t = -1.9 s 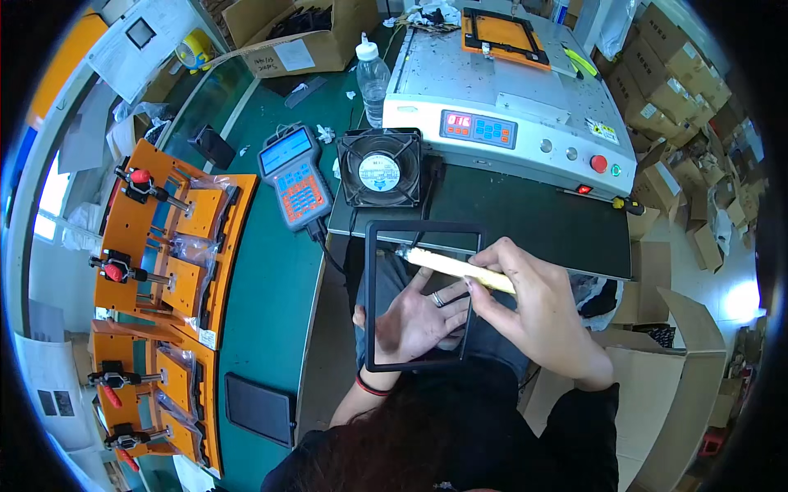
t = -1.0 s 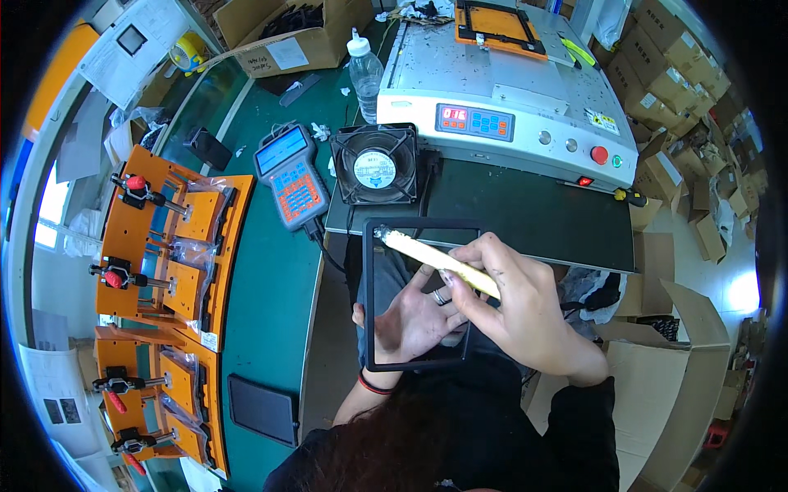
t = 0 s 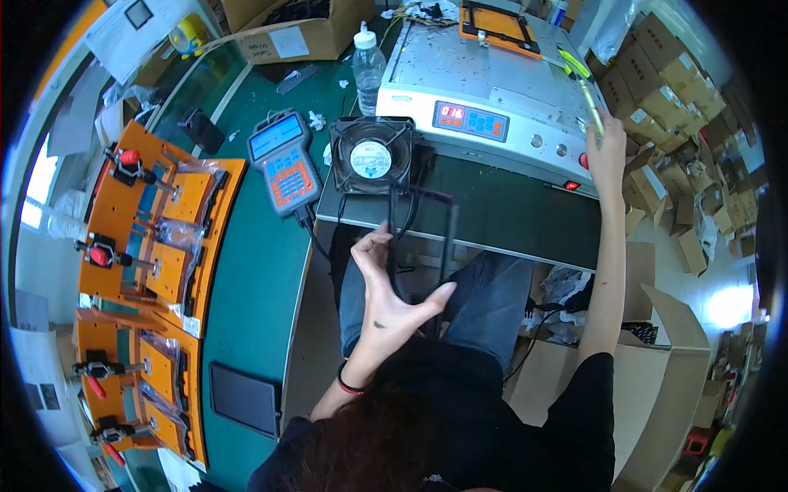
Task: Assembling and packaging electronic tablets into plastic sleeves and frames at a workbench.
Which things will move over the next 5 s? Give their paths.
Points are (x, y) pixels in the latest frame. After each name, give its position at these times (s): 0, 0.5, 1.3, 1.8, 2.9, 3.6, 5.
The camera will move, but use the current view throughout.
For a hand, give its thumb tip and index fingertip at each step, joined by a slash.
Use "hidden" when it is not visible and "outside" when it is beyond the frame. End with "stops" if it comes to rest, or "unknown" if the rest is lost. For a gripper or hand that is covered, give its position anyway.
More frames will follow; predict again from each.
yellow utility knife: (591, 105) (572, 112) stops
black plastic tablet frame: (421, 256) (471, 265) (417, 321) (456, 197) (455, 204) (442, 198) (423, 199)
stack of black back panels: hidden hidden hidden hidden (601, 279) (606, 280) (584, 258)
left hand: (450, 287)/(387, 236) (498, 317)/(445, 265) (362, 336)/(473, 320) (443, 233)/(466, 186) (442, 208)/(467, 207) (440, 230)/(451, 206) (406, 200)/(433, 198)
right hand: (591, 123)/(598, 110) (547, 302)/(462, 159) (546, 265)/(485, 206) (583, 295)/(587, 299) (585, 270)/(592, 271) (596, 265)/(607, 273) (597, 277)/(603, 278)

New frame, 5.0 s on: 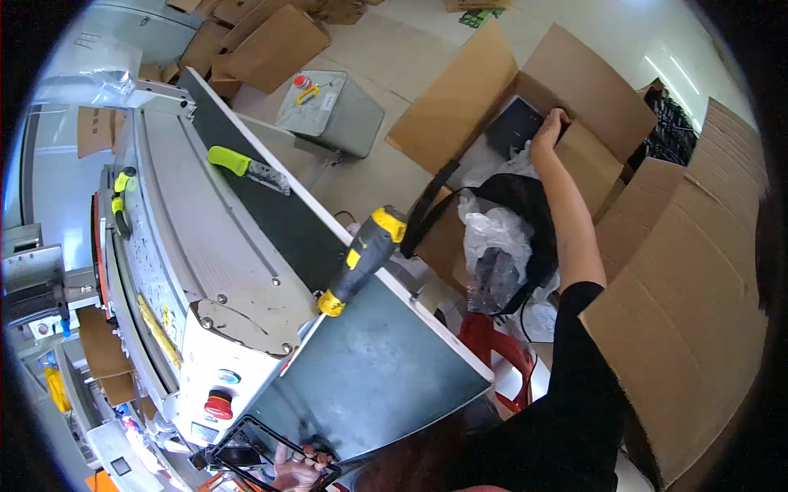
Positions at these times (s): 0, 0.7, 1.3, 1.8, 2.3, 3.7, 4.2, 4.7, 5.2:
black plastic tablet frame: (271, 458) (271, 457) (274, 456) (268, 457) (271, 459) outside outside outside outside
stack of black back panels: (516, 128) (513, 128) (511, 115) (508, 125) (514, 122) (158, 442) (283, 429) (285, 452) (350, 437)
left hand: (262, 490)/(277, 435) (261, 485)/(276, 433) (260, 485)/(268, 434) (265, 484)/(268, 436) (254, 488)/(264, 434) outside outside outside outside
right hand: (552, 129)/(559, 119) (555, 123)/(555, 114) (510, 108)/(532, 102) (501, 123)/(543, 134) (513, 120)/(532, 127) outside/(145, 453) (286, 450)/(261, 416) (282, 465)/(238, 436) (372, 450)/(363, 423)

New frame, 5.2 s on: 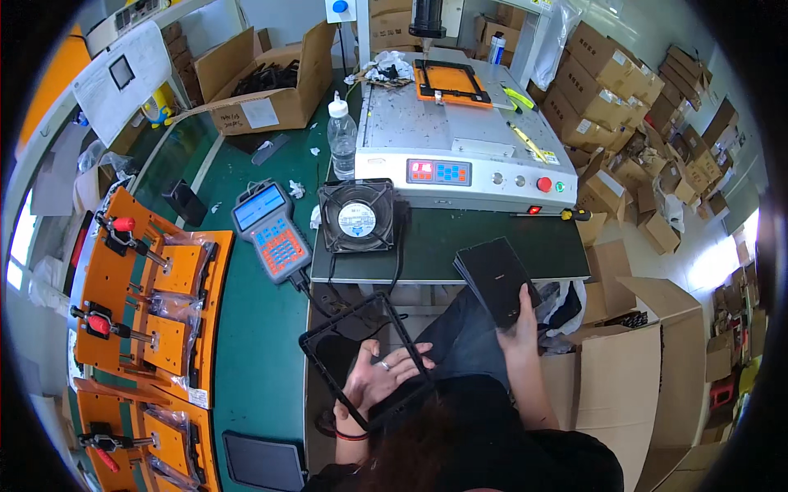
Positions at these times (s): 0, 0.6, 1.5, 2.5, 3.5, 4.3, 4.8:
black plastic tablet frame: (368, 360) (382, 362) (383, 350) (388, 351) (397, 349) (313, 367) (307, 337)
stack of black back panels: (496, 280) (479, 250) stops
black back panel: hidden hidden (429, 337) (401, 350) (397, 349) (314, 366) (308, 336)
left hand: (344, 417)/(382, 355) (355, 413)/(399, 349) (345, 398)/(408, 326) (357, 398)/(400, 340) (345, 384)/(406, 310) (303, 430)/(310, 322) (202, 386)/(158, 400)
right hand: (525, 284)/(514, 276) (483, 309)/(497, 284) (459, 359)/(444, 346) (425, 378)/(407, 369) (416, 415)/(405, 372) (381, 386)/(380, 404) (360, 352)/(367, 368)

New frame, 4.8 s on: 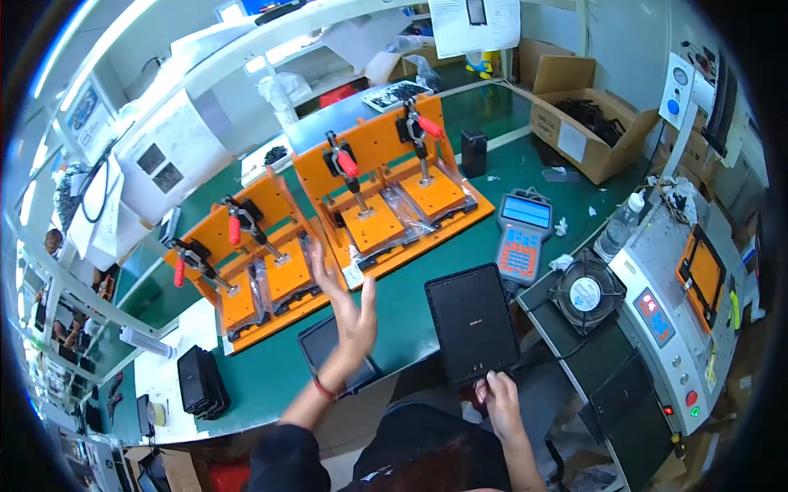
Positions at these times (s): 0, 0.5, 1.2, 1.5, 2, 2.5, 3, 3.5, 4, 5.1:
black plastic tablet frame: (473, 323) (467, 324) (404, 278) (416, 298) (413, 306) stops
black back panel: (473, 323) (467, 324) (403, 278) (416, 297) (413, 306) stops
black tablet back shell: (389, 244) (389, 244) (389, 244) (389, 244) (389, 244) (369, 251) (371, 248) (370, 245) (375, 251) (432, 292)
clear plastic sleeve: (396, 228) (396, 228) (396, 228) (396, 228) (387, 231) (380, 231) (384, 229) (382, 224) (375, 230) (388, 232)
red-handled toggle clamp with orange press plate: (348, 175) (342, 163) (338, 143) stops
left hand: (379, 273)/(337, 245) (358, 136)/(361, 120) (315, 107)/(306, 98) (350, 250)/(346, 239) (353, 245)/(350, 241) (336, 237)/(348, 238) (333, 207)/(357, 211) (334, 201)/(352, 201) (345, 237)/(356, 236) (361, 261)/(377, 259)
right hand: (490, 370)/(480, 384) (483, 372)/(470, 383) (424, 303)/(421, 323) (438, 323)/(433, 343) (400, 276)/(398, 264) (389, 253)/(386, 244) (393, 252)/(391, 247) (392, 250)/(391, 246) (398, 253)/(395, 246) (473, 332)/(464, 310)

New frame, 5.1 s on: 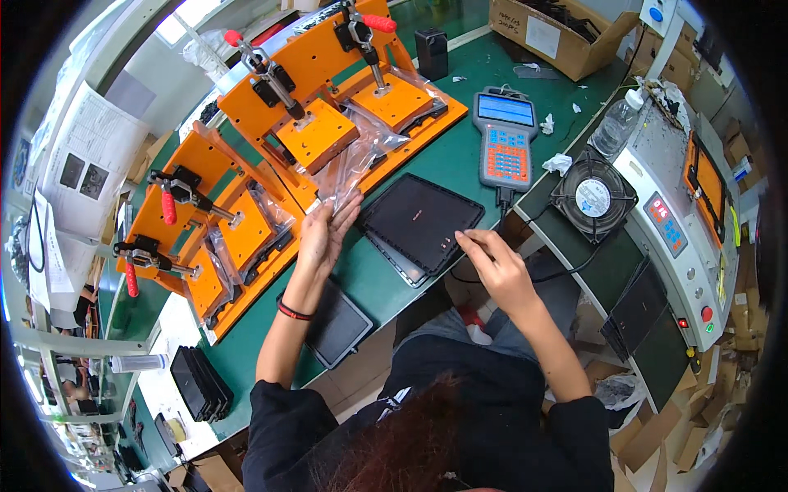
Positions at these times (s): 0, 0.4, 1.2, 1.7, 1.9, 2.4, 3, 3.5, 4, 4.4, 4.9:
black tablet back shell: (420, 221) (445, 222) (319, 309) (319, 320) (321, 317) stops
clear plastic sleeve: (351, 160) (307, 224) (173, 429) (187, 390) (216, 383) (214, 377) (347, 301) (444, 274) (484, 291) (478, 287) (495, 284)
left hand: (327, 201)/(345, 194) (261, 271)/(278, 265) (191, 448)/(183, 435) (201, 428)/(191, 415) (213, 411)/(212, 399) (198, 414)/(184, 400) (276, 327)/(272, 294) (386, 286)/(376, 298) (470, 308)/(457, 309) (456, 295)/(440, 305) (492, 309)/(478, 318)
right hand: (475, 258)/(461, 235) (492, 261)/(489, 246) (378, 332)/(358, 324) (372, 350)/(352, 342) (370, 359)/(352, 346) (386, 313)/(378, 289) (424, 275)/(421, 272) (539, 248)/(546, 233) (464, 320)/(537, 298) (527, 286)/(584, 261) (521, 340)/(507, 312)

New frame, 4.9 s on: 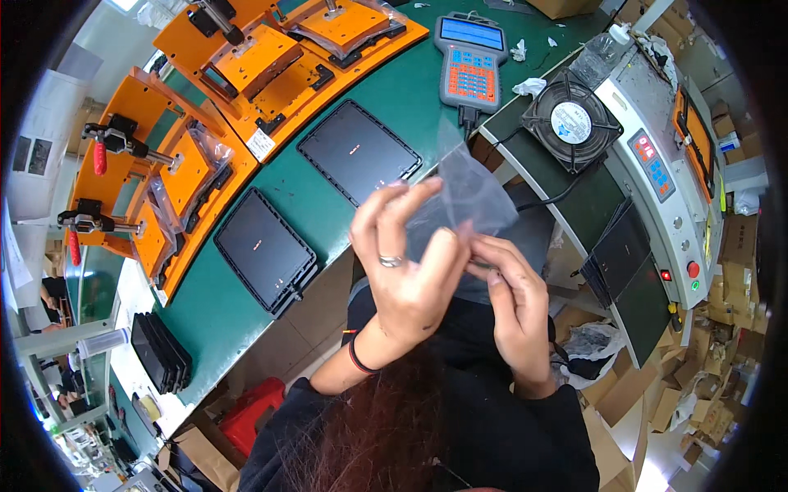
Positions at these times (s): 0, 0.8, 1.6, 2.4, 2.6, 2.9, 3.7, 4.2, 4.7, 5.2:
black plastic tablet frame: (358, 153) (358, 153) (358, 153) (360, 153) (366, 155) (368, 163) (316, 124) (303, 99) (293, 90) (291, 89)
black back panel: (358, 153) (358, 153) (358, 153) (360, 153) (366, 155) (368, 163) (316, 124) (303, 99) (293, 90) (291, 89)
clear plastic sleeve: (462, 203) (502, 219) (493, 207) (483, 206) (468, 184) (457, 199) (447, 163) (454, 176) (448, 182) (409, 132)
left hand: (458, 234)/(441, 243) (511, 342)/(512, 342) (406, 254)/(423, 240) (309, 143)/(305, 145) (315, 143)/(309, 152) (323, 150)/(340, 151) (266, 128)/(286, 115) (254, 106)/(271, 97) (294, 110)/(244, 97) (254, 133)/(231, 112)
right hand: (495, 273)/(477, 238) (567, 215)/(508, 158) (570, 203)/(508, 147) (482, 210)/(479, 145) (432, 177)/(442, 130) (435, 190)/(441, 139) (389, 175)/(432, 110) (395, 183)/(433, 123) (394, 189)/(425, 133) (360, 152)/(366, 95)

